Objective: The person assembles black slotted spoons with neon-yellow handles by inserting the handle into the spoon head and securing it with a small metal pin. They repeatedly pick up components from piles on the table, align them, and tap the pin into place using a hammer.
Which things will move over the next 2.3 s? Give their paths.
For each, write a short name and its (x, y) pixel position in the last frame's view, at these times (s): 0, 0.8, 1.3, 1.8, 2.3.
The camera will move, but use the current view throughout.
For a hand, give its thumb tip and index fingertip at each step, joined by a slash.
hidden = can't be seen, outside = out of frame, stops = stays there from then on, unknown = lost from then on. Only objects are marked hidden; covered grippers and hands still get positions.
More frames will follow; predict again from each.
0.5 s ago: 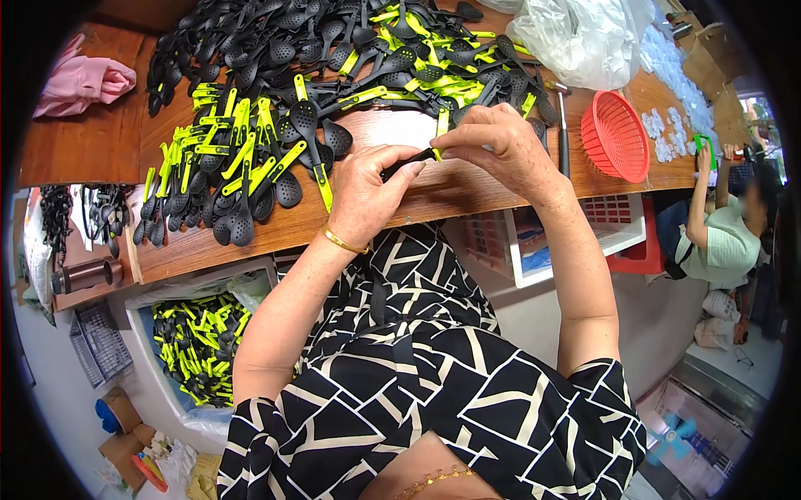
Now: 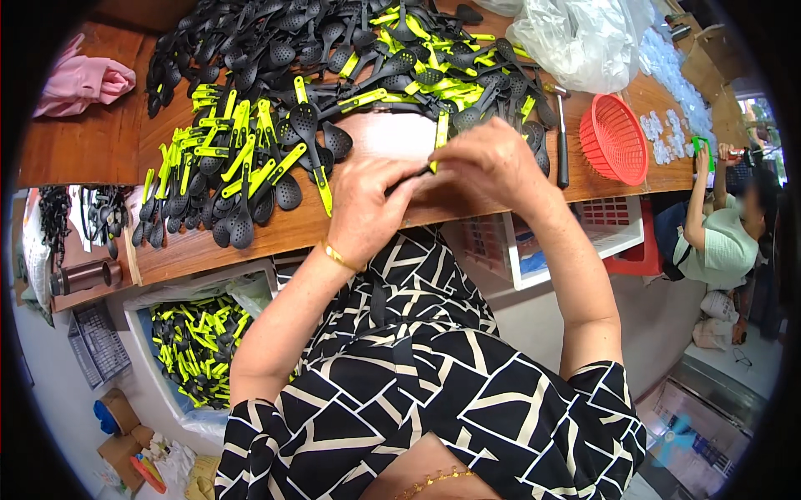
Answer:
black slotted spoon with neon-yellow handle: (411, 177) (395, 201) stops
neon-yellow handle piece: hidden hidden (423, 82) (426, 90) (402, 174)
left hand: (416, 181)/(418, 169) (401, 190)/(403, 180) (401, 189)/(403, 179) (397, 183)/(400, 173) (404, 186)/(407, 170)
right hand: (448, 166)/(440, 157) (462, 128)/(444, 122) (447, 85)/(434, 82) (435, 79)/(426, 78) (414, 169)/(408, 159)

